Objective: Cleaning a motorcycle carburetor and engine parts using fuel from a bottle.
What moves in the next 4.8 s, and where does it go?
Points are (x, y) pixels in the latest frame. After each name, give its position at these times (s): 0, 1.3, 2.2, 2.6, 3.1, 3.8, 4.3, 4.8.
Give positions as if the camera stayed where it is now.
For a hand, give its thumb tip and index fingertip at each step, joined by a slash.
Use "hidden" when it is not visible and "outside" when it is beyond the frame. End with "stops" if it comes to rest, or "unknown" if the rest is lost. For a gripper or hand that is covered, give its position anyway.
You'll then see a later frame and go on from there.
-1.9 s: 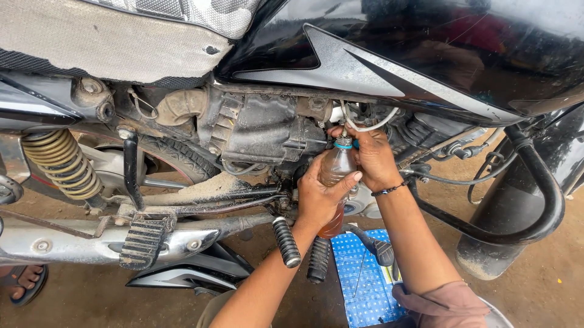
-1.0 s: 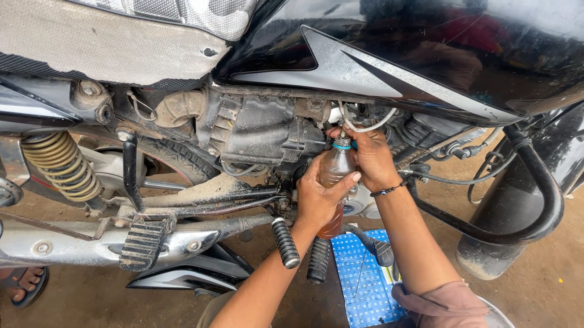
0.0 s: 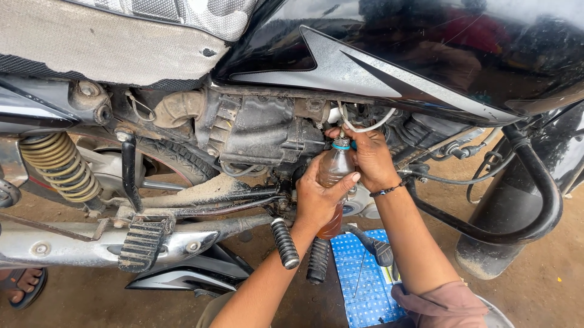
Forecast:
clear plastic bottle of amber fuel: (334, 186) (334, 188) (334, 187) (336, 188) (336, 189) (388, 229) (426, 309) outside
teal bottle cap: (353, 145) (356, 146) (357, 145) (357, 146) (359, 146) (436, 207) (459, 299) outside
left hand: (356, 177)/(338, 155) (357, 180)/(339, 157) (357, 180)/(339, 157) (358, 182)/(341, 158) (359, 184)/(344, 160) (407, 253)/(393, 201) outside/(434, 273) outside/(476, 293)
right hand: (348, 125)/(335, 134) (353, 124)/(339, 135) (354, 122)/(340, 136) (355, 123)/(340, 137) (354, 124)/(342, 136) (442, 199)/(440, 189) (465, 311)/(453, 267) outside/(523, 312)

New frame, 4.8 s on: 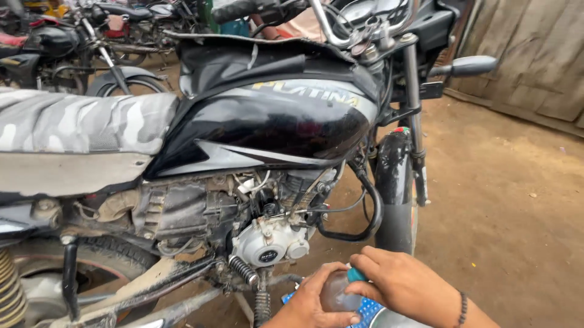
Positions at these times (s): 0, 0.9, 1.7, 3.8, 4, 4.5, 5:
clear plastic bottle of amber fuel: (339, 294) (346, 295) (364, 235) hidden (349, 215) (443, 313) outside
teal bottle cap: (356, 275) (364, 285) (372, 206) hidden (344, 188) outside outside
left hand: (352, 319)/(346, 266) (348, 315)/(372, 290) (382, 239)/(374, 216) (350, 237)/(349, 216) (356, 239)/(350, 216) (430, 327)/(434, 281) outside
right hand: (354, 287)/(352, 259) (354, 284)/(372, 275) (376, 269)/(366, 258) (332, 262)/(338, 252) (357, 257)/(357, 255) (442, 290)/(423, 290) outside

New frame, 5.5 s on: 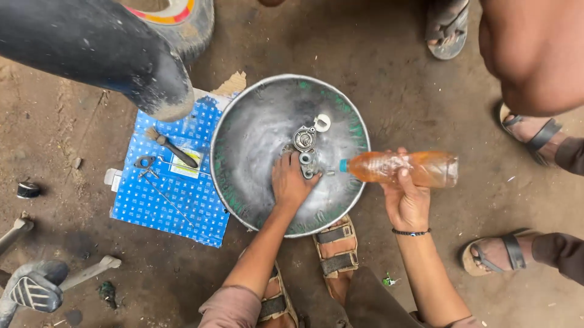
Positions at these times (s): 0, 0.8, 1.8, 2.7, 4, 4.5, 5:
clear plastic bottle of amber fuel: (401, 169) (386, 183) (379, 185) (388, 182) (381, 182) (378, 186) (377, 191)
teal bottle cap: (344, 166) (324, 156) (318, 162) (322, 162) (321, 161) (313, 170) (312, 166)
grey metal carburetor body: (307, 164) (299, 162) (288, 162) (294, 160) (301, 172) (289, 165) (285, 167)
left hand: (319, 179)/(297, 155) (286, 148)/(302, 153) (272, 154)/(292, 148) (309, 176)/(290, 142) (303, 186)/(305, 154) (278, 152)/(292, 155) (289, 155)/(294, 159)
right hand: (407, 172)/(407, 154) (365, 187)/(386, 164) (352, 190)/(360, 167) (369, 181)/(389, 159) (354, 182)/(360, 162) (356, 187)/(368, 165) (351, 193)/(365, 169)

